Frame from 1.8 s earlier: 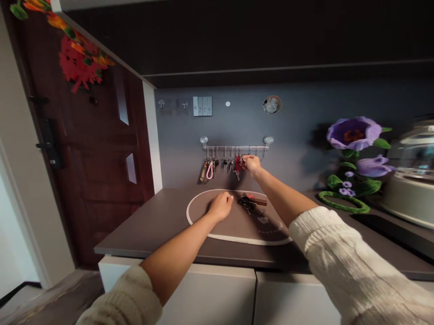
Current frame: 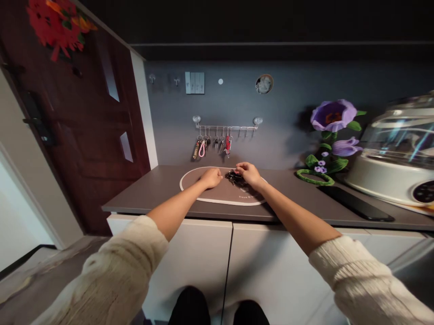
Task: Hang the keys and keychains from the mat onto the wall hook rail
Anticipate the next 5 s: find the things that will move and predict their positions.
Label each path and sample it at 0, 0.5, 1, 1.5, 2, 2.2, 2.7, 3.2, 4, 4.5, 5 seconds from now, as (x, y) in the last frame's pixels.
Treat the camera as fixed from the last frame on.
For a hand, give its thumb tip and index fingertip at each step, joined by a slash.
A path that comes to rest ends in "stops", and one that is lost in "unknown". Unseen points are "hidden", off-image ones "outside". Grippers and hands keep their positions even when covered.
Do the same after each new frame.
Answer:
black keys with brown leather strap: (235, 178) (233, 178) (233, 179) (231, 177) (232, 172) (233, 172) (234, 172) (231, 175) (234, 172) (241, 167) (243, 161)
left hand: (222, 177)/(221, 178) (227, 175)/(228, 178) (226, 174)/(227, 176) (224, 169)/(227, 171) (223, 167)/(226, 167) (223, 167)/(227, 167) (225, 167)/(230, 168) (224, 165)/(231, 166) (226, 162)/(229, 165) (228, 164)/(230, 167) (229, 164)/(230, 168)
right hand: (237, 168)/(236, 167) (237, 174)/(234, 173) (236, 173)/(233, 172) (233, 171)/(232, 172) (236, 165)/(233, 164) (238, 164)/(235, 163) (241, 165)/(237, 165) (235, 169)/(232, 168) (237, 163)/(235, 165) (246, 156)/(244, 158) (248, 148)/(247, 151)

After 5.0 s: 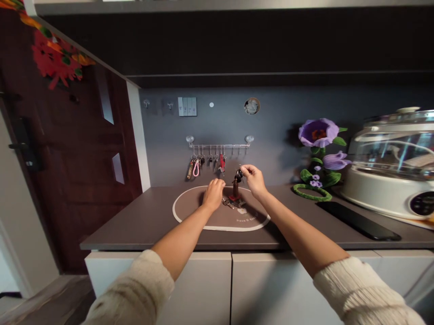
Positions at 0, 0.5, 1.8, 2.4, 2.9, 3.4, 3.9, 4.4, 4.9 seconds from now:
black keys with brown leather strap: (237, 181) (237, 173) (233, 166) stops
left hand: (224, 184)/(225, 187) (225, 185)/(226, 188) (224, 187)/(225, 190) (223, 197)/(225, 197) (226, 204)/(226, 202) (225, 200)/(225, 202) (223, 193)/(225, 196) (223, 187)/(224, 192) (224, 187)/(225, 192)
right hand: (241, 166)/(241, 169) (240, 159)/(240, 163) (239, 163)/(239, 161) (235, 191)/(233, 189) (236, 194)/(232, 192) (236, 194)/(232, 192) (231, 196)/(228, 194) (228, 196)/(225, 193) (228, 194)/(227, 195)

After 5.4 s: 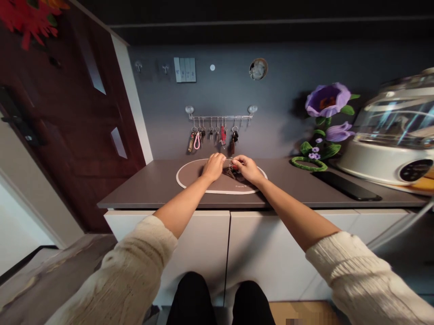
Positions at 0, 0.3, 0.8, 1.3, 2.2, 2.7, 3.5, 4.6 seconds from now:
bunch of silver and black keys: (231, 167) (234, 164) (239, 154) (243, 135) (243, 138) stops
right hand: (233, 160)/(232, 162) (236, 156)/(236, 159) (241, 144)/(242, 147) (245, 127)/(246, 130) unknown

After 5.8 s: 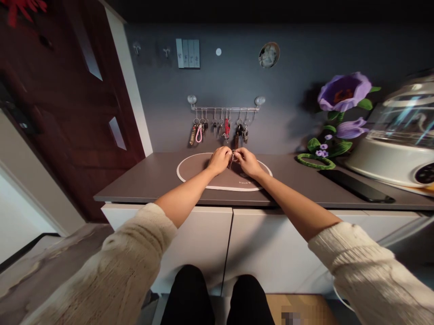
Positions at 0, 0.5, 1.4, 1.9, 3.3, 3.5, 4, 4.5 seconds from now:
red tag keychain: (233, 157) (233, 158) (255, 139) (261, 123) (255, 126) stops
left hand: (230, 152)/(232, 156) (230, 151)/(232, 155) (230, 156)/(231, 160) (231, 156)/(231, 161) (231, 157)/(230, 147) (232, 158)/(225, 138) (222, 174)/(211, 141) (219, 173)/(204, 144)
right hand: (236, 153)/(234, 154) (235, 152)/(236, 154) (256, 134)/(258, 136) (261, 123)/(262, 123) unknown

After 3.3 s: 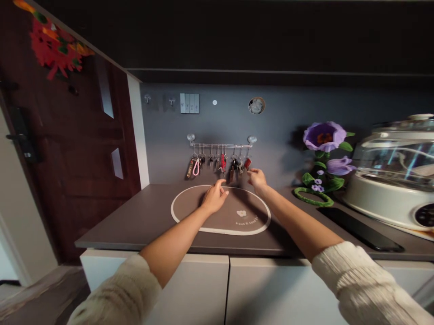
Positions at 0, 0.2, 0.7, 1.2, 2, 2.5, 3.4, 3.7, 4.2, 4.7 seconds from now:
brown and gold strap keychain: (190, 168) (190, 168) (190, 168) (190, 168) (195, 162) (197, 161) (204, 186) hidden hidden hidden
pink loop keychain: (197, 167) (197, 167) (197, 167) (197, 167) (200, 162) (207, 169) (207, 189) hidden hidden hidden
black keys with brown leather strap: (233, 167) (233, 167) (233, 167) (233, 167) (235, 164) (233, 166) (247, 196) (246, 210) stops
bunch of silver and black keys: (239, 165) (239, 165) (239, 165) (239, 165) (240, 162) (240, 162) (236, 185) (237, 202) stops
red tag keychain: (247, 163) (247, 163) (247, 163) (247, 163) (246, 161) (245, 161) (232, 179) (223, 198) stops
left hand: (226, 192)/(225, 182) (227, 194)/(220, 173) (217, 214)/(205, 179) (214, 213)/(199, 180) (206, 162)/(197, 160) (208, 155)/(202, 157) (212, 195)/(210, 184) (214, 200)/(207, 194) (216, 200)/(209, 197) (216, 203)/(210, 199)

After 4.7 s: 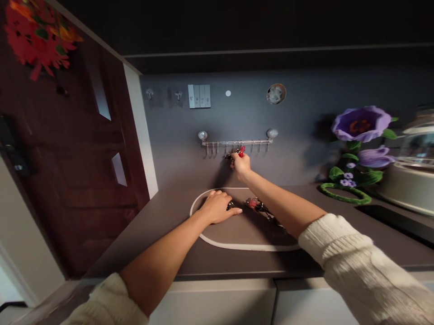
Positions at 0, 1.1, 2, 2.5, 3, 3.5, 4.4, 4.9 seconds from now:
keys with red strap: (241, 153) (247, 201) hidden hidden hidden hidden hidden hidden
left hand: (242, 210)/(231, 205) (237, 207)/(227, 204) (240, 201)/(228, 198) (209, 185)/(208, 212) (210, 184)/(210, 211) (216, 185)/(216, 188) (220, 196)/(220, 202) (216, 188)/(215, 191)
right hand: (233, 154)/(233, 154) (223, 157)/(224, 160) (248, 208)/(244, 207) (265, 183)/(273, 208) (265, 180)/(269, 205) (230, 182)/(231, 184) (230, 195)/(225, 194) (223, 196)/(221, 196)

